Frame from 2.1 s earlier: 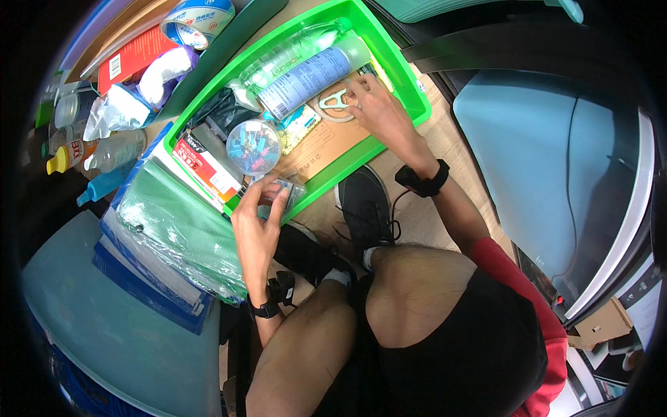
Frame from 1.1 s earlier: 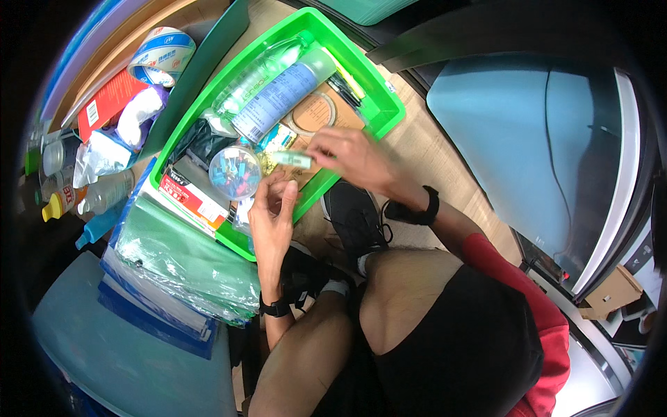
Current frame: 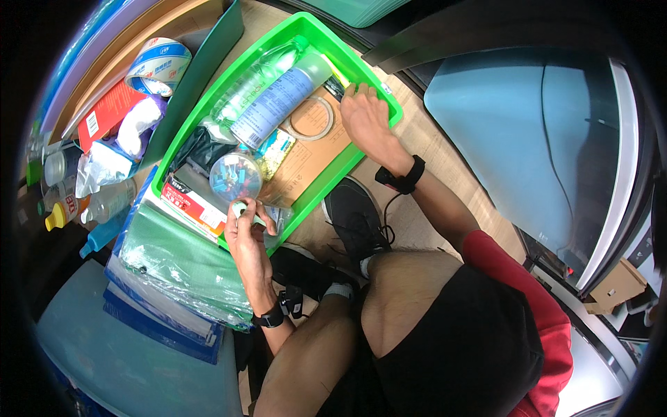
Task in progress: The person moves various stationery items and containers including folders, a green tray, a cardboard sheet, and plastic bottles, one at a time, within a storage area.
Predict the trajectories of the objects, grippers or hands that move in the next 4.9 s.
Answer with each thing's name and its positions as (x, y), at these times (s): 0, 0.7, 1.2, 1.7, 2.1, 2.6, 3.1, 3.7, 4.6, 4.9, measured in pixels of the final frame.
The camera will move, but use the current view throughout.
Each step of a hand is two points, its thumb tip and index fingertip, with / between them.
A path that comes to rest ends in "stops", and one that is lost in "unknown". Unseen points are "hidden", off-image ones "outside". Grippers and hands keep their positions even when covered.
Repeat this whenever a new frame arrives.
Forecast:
mint green plastic clip: (241, 210) (236, 218) (220, 235) (224, 240) (242, 217) hidden hidden hidden hidden (206, 228)
bunch of pens with yellow highlighter: (337, 83) (333, 87) (329, 86) (336, 90) (285, 136) (211, 218) (211, 254) (203, 271) (199, 234) (197, 226)
left hand: (249, 204)/(253, 201) (246, 207)/(252, 208) (229, 222)/(236, 221) (236, 224)/(238, 221) (260, 204)/(263, 191) (261, 189)/(242, 178) (208, 216)/(208, 217) (183, 243)/(191, 242) (220, 211)/(197, 227) (227, 207)/(200, 224)
right hand: (345, 104)/(354, 93) (338, 106)/(351, 102) (341, 87)/(346, 88) (364, 106)/(373, 104) (325, 159)/(327, 159) (270, 218)/(268, 196) (284, 250)/(259, 201) (316, 146)/(306, 132) (257, 172)/(285, 134) (257, 178)/(276, 153)

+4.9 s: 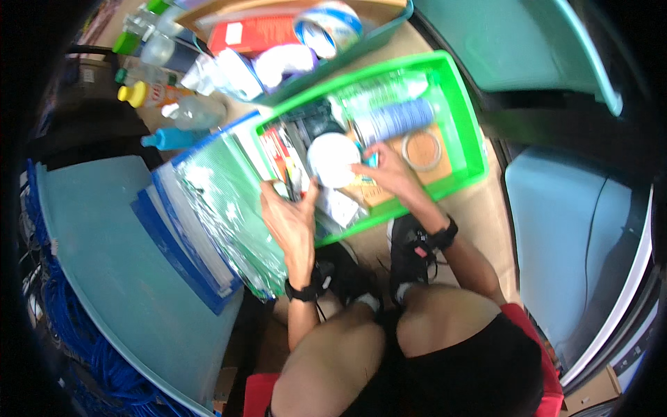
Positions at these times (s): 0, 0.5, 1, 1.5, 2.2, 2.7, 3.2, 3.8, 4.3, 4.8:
mint green plastic clip: (281, 190) (268, 208) (224, 242) (248, 225) (238, 231) (267, 231) (278, 228) (292, 222) (305, 221) (239, 246)
bunch of pens with yellow highlighter: (293, 181) (280, 197) (231, 229) (259, 217) (248, 221) (280, 221) (292, 220) (308, 215) (319, 214) (216, 260)
red and white box: (283, 155) (284, 166) (233, 193) (246, 185) (256, 181) stops
blue and white tissue pack: (367, 165) (391, 169) (271, 15) (268, 64) stops
round clear tub of binder clips: (333, 160) (333, 160) (333, 160) (333, 160) (342, 178) (352, 187) (369, 190) (377, 191) (355, 198) (247, 227)
left hand: (313, 181)/(278, 183) (292, 201)/(269, 202) (240, 229)/(218, 239) (270, 212)/(243, 218) (266, 211)/(242, 221) (303, 219)/(279, 218) (316, 221)/(293, 215) (328, 219)/(307, 211) (347, 218)/(322, 197) (231, 241)/(228, 246)
right hand: (347, 171)/(369, 159) (393, 171)/(403, 155) (283, 62)/(284, 18) (341, 143)/(341, 120) (351, 183)/(343, 146) (358, 192)/(351, 156) (378, 202)/(355, 161) (383, 205)/(372, 161) (372, 210)/(360, 154) (358, 209)/(337, 155)

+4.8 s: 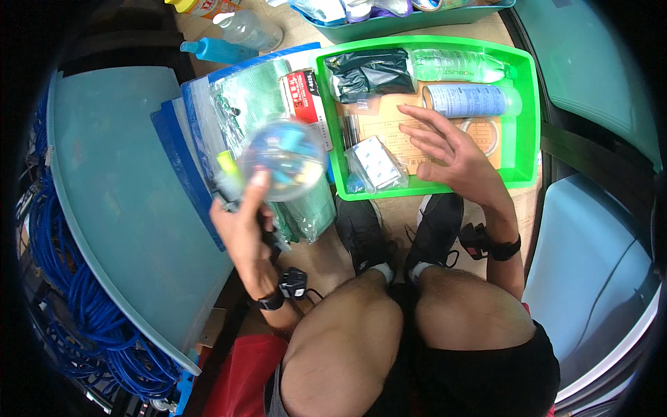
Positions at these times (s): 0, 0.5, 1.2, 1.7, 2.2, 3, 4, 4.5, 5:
mint green plastic clip: (267, 180) (199, 193) (337, 192) (334, 192) (282, 206) (258, 220) (214, 228) (230, 214) (248, 216)
bunch of pens with yellow highlighter: (238, 190) (205, 180) (349, 189) (346, 185) (296, 215) (275, 222) (230, 220) (235, 204) (254, 200)
round clear tub of binder clips: (283, 160) (235, 146) (245, 143) stops
clear bag of white adhesive hooks: (375, 164) (375, 164) (368, 156) (367, 149) (361, 144) (359, 141) (392, 141) (294, 123) (273, 140)
small blue plastic packet: (355, 182) (355, 182) hidden hidden (324, 186) (300, 196) (228, 188) hidden hidden
black and clear pens: (351, 129) (351, 129) (351, 129) (351, 129) (351, 129) (351, 129) (370, 112) (335, 117) (307, 124)
left hand: (261, 172)/(254, 176) (224, 161)/(210, 171) (355, 197)/(339, 178) (349, 192)/(337, 182) (312, 191)/(307, 198) (285, 203)/(281, 204) (222, 197)/(224, 204) (243, 190)/(233, 196) (263, 186)/(243, 187)
right hand: (414, 172)/(405, 109) (394, 155)/(406, 137) (363, 169)/(364, 157) (362, 162)/(353, 152) (354, 158)/(345, 142) (347, 157)/(344, 150) (387, 169)/(380, 151) (294, 155)/(299, 146) (289, 153)/(295, 115)

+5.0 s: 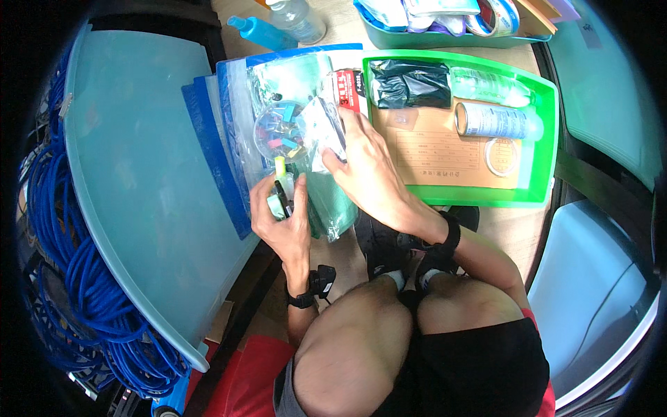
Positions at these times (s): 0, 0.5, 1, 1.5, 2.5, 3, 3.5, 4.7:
mint green plastic clip: (276, 206) (281, 195) (227, 230) (226, 200) (319, 193) (332, 214) (312, 192) (305, 156)
bunch of pens with yellow highlighter: (285, 191) (302, 206) (244, 222) (227, 190) (332, 187) (341, 206) (320, 183) (323, 143)
clear bag of white adhesive hooks: (323, 132) (310, 148) (247, 173) (250, 159) (258, 160) (258, 160) (258, 160) hidden
black and clear pens: (357, 121) (328, 123) stops
small transparent plastic square: (402, 118) (402, 118) (402, 118) (402, 118) (393, 148) (387, 171) (379, 169) (434, 114)
left hand: (297, 177)/(275, 176) (307, 176)/(307, 180) (235, 190)/(236, 199) (237, 169)/(228, 177) (353, 179)/(340, 175) (350, 211)/(331, 204) (330, 190)/(310, 181) (357, 148)/(333, 142)
right hand: (331, 148)/(342, 111) (323, 172)/(330, 138) (318, 196)/(311, 177) (394, 165)/(399, 152) (397, 151)/(401, 139) (389, 179)/(389, 174) (379, 177)/(382, 171) (453, 129)/(448, 119)

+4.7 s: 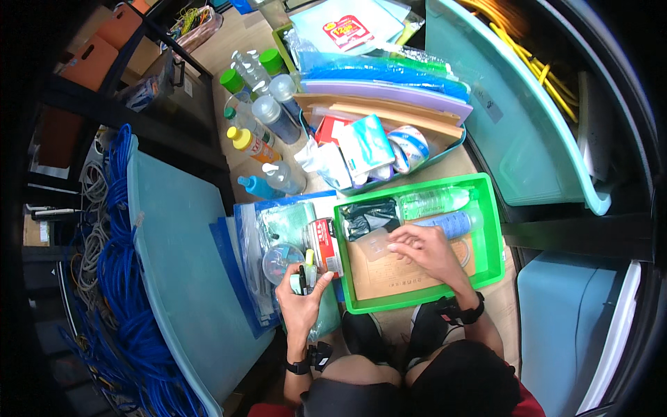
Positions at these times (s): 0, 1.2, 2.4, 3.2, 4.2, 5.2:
mint green plastic clip: (296, 283) (252, 230) (285, 217) (309, 255) hidden (375, 251)
bunch of pens with yellow highlighter: (307, 273) (265, 217) (295, 206) (319, 257) (389, 227) (384, 252)
small transparent plastic square: (375, 244) (530, 115) (327, 30) hidden hidden hidden
left hand: (330, 275)/(314, 273) (289, 216)/(277, 221) (315, 207)/(307, 213) (342, 247)/(333, 249) (376, 236)/(377, 218) (378, 261)/(375, 246)
right hand: (392, 250)/(390, 243) (544, 123)/(536, 122) (337, 35)/(336, 21) (450, 212)/(456, 192) (449, 258)/(478, 240) (468, 258)/(478, 249)

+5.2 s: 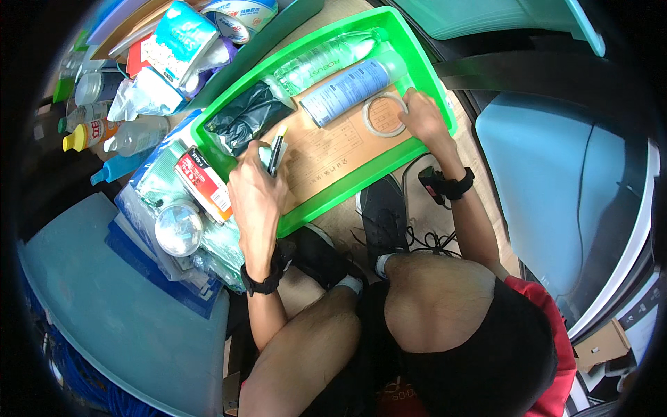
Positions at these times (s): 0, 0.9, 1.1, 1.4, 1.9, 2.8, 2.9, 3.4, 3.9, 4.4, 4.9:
mint green plastic clip: (266, 156) (236, 218) (184, 281) (182, 292) (178, 304) hidden hidden hidden (308, 70) hidden hidden
bunch of pens with yellow highlighter: (277, 151) (250, 203) (191, 268) (185, 280) (177, 292) (321, 71) (317, 68) (322, 67) (324, 67) (239, 180) (230, 220)
thin roll of white tape: (387, 115) (268, 185) (219, 241) (203, 275) stops
blue spray can: (350, 90) (350, 90) (350, 90) (353, 107) (357, 107) (496, 174) (490, 170) (479, 164) stops
left hand: (276, 165)/(263, 150) (270, 205)/(251, 200) (215, 257)/(203, 255) (197, 277)/(185, 277) (185, 276)/(170, 287) (317, 86)/(310, 57) (316, 82)/(303, 53) (309, 77)/(301, 58) (332, 81)/(320, 67) (256, 132)/(244, 140) (233, 175)/(225, 184)
right hand: (400, 115)/(408, 100) (378, 104)/(392, 120) (402, 78)/(428, 88) (372, 80)/(403, 67) (367, 73)/(394, 59) (483, 182)/(518, 163) (479, 179)/(513, 161) (474, 171)/(506, 153) (447, 165)/(463, 150) (351, 70)/(346, 70) (319, 35)/(325, 46)

